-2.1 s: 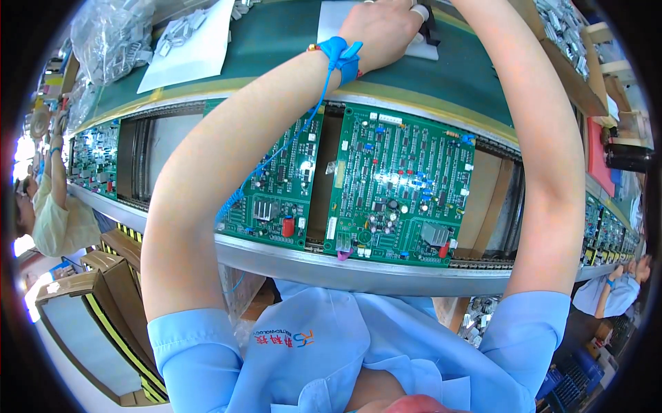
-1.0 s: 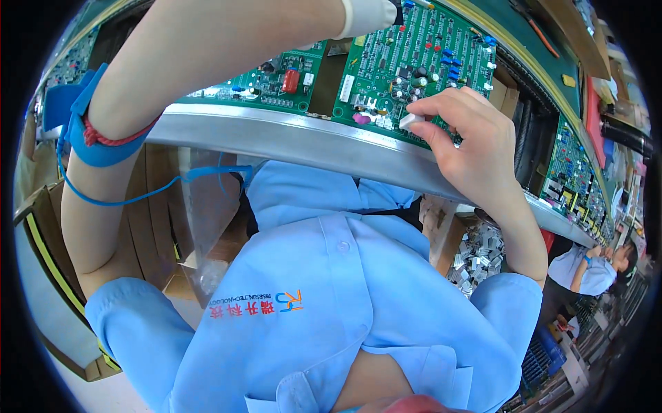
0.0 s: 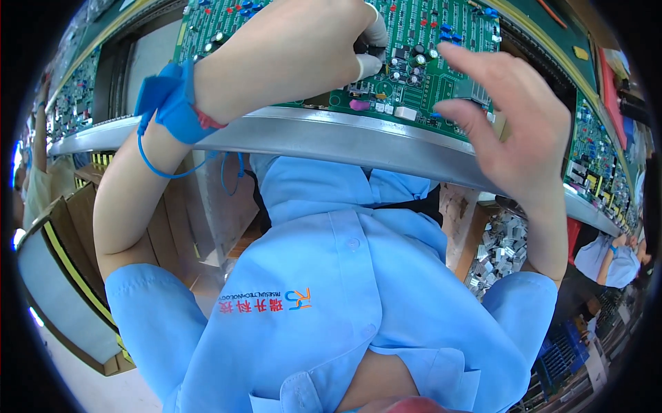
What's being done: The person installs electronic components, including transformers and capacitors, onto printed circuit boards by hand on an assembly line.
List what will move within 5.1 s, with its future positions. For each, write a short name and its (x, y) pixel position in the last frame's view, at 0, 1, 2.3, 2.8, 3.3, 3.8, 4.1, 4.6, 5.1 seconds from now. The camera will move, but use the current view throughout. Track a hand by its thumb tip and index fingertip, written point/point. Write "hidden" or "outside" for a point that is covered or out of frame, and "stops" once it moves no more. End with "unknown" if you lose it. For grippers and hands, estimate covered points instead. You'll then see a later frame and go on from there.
white plastic connector: hidden hidden hidden hidden hidden (331, 47) (224, 92) (219, 91) (223, 99)
black box relay: (364, 44) (416, 7) (388, 67) (398, 71) (407, 75) hidden hidden hidden hidden
black box relay: hidden hidden hidden hidden hidden outside (115, 79) (145, 82) (153, 76)
left hand: (370, 62)/(361, 49) (412, 13)/(387, 12) (366, 82)/(383, 56) (364, 80)/(370, 58) (373, 80)/(366, 58) outside (133, 91)/(128, 52) (151, 88)/(158, 66) (157, 96)/(160, 64)
right hand: (451, 104)/(447, 52) (408, 29)/outside unknown

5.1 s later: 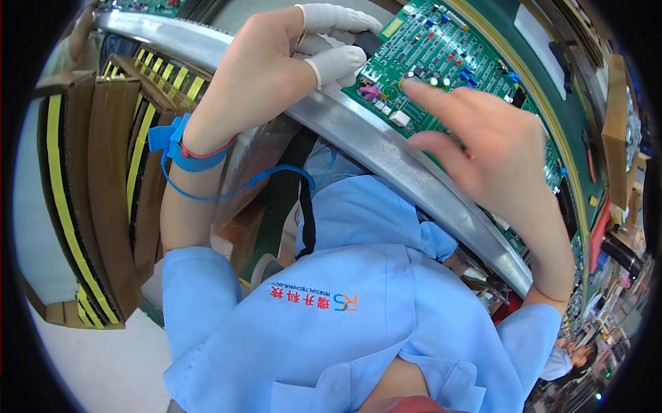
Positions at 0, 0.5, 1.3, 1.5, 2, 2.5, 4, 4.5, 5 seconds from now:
black box relay: (367, 43) (401, 67) (411, 82) stops
left hand: (345, 62)/(361, 31) (378, 65)/(397, 53) outside outside outside outside outside outside (550, 39)/(546, 25)
right hand: (432, 131)/(417, 98) (535, 132)/(531, 107) unknown

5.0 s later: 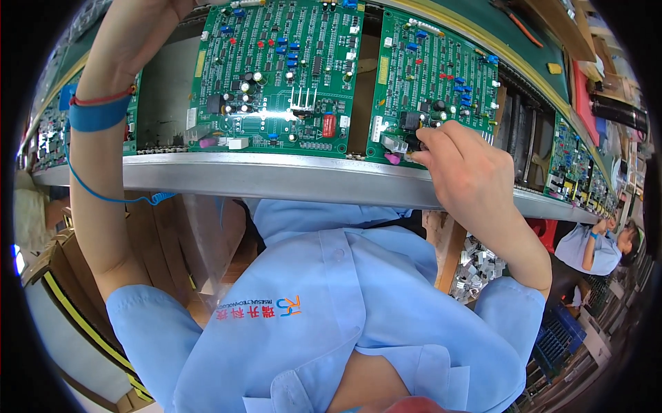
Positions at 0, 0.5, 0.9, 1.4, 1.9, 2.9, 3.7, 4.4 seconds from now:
dark cylindrical capacitor: hidden (500, 133) (516, 139) (513, 145) (481, 93) (236, 122) stops
small finned aluminium heat sink: hidden (398, 103) (404, 144) (404, 144) (404, 144) hidden hidden hidden
small finned aluminium heat sink: hidden hidden hidden hidden hidden hidden (211, 96) (224, 127)
left hand: outside (381, 105)/(427, 84) (385, 122)/(445, 91) outside outside (125, 60)/(130, 40) (191, 101)/(199, 82) (204, 112)/(212, 96)
right hand: (421, 159)/(426, 136) (489, 148)/(480, 113) (509, 148)/(504, 105) (512, 149)/(505, 106) (478, 111)/(453, 70) (256, 127)/(244, 113) (265, 121)/(241, 96) (383, 97)/(363, 61)

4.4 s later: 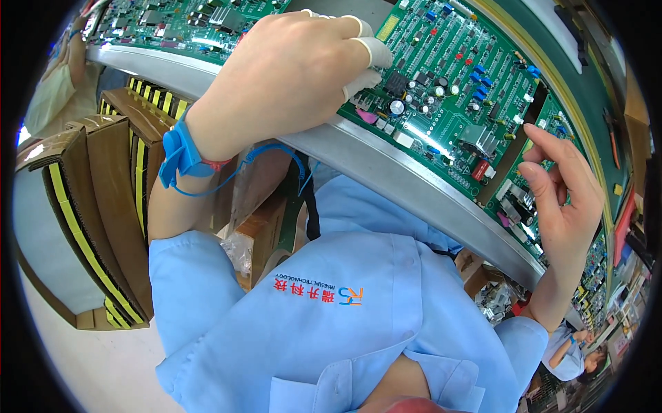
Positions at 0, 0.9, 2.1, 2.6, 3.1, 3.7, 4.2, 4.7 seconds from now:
small finned aluminium heat sink: (367, 98) hidden hidden hidden hidden hidden hidden (395, 105)
transistor on aluminium heat sink: hidden hidden hidden hidden hidden (629, 201) (612, 199) (568, 218)
left hand: (352, 70)/(371, 59) (338, 71)/(360, 56) (438, 52)/(455, 38) (140, 153)/(129, 121) (102, 293)/(90, 284) (88, 282)/(92, 266) (73, 258)/(74, 247) (79, 261)/(79, 250)
right hand: (524, 165)/(529, 129) (587, 244)/(598, 225) (516, 208)/(519, 205) (569, 188)/(570, 172) (615, 223)/(622, 194) (629, 225)/(639, 177) (617, 216)/(624, 169) (575, 236)/(584, 199)

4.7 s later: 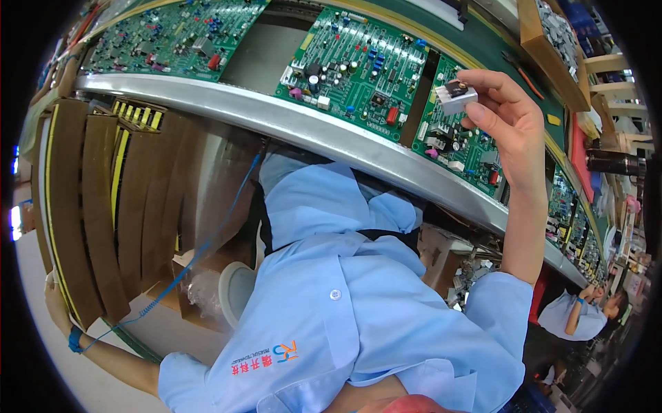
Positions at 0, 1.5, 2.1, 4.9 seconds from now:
transistor on aluminium heat sink: (456, 96) (466, 159) hidden hidden
yellow and black transformer: hidden (177, 135) (465, 107) (497, 163)
left hand: (53, 274)/(54, 267) (113, 137)/(172, 87) (475, 137)/(425, 61) (478, 168)/(484, 138)
right hand: (471, 105)/(460, 75) (473, 167)/(471, 149) (463, 166)/(465, 151) unknown

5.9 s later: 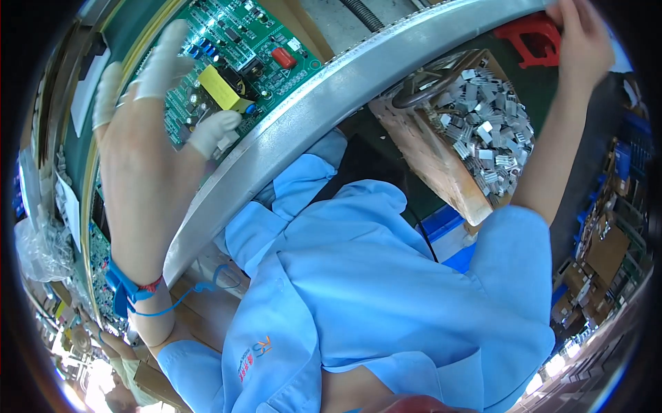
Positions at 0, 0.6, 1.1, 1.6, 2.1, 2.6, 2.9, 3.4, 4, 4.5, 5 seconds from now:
transistor on aluminium heat sink: hidden hidden hidden outside (132, 141) (122, 198) (135, 203) (147, 208) (155, 210) (156, 208) hidden
yellow and black transformer: hidden hidden hidden hidden hidden (184, 411) (154, 298) (144, 293) (146, 288) (142, 283) (121, 242)
left hand: (221, 108)/(205, 23) (138, 295)/(93, 288) outside outside/(221, 408) outside/(222, 412) (178, 407)/(165, 386) (141, 300)/(141, 280) (153, 305)/(133, 270) (148, 305)/(138, 263) (146, 302)/(130, 258) (137, 258)/(102, 223)
right hand: (573, 29)/(576, 16) (455, 80)/(465, 83) (387, 17)/(373, 14) (542, 7)/outside (103, 139)/(109, 128) (130, 209)/(119, 190) (144, 205)/(125, 196) (157, 202)/(133, 203) (164, 204)/(144, 207) (164, 206)/(146, 204) (127, 155)/(97, 150)

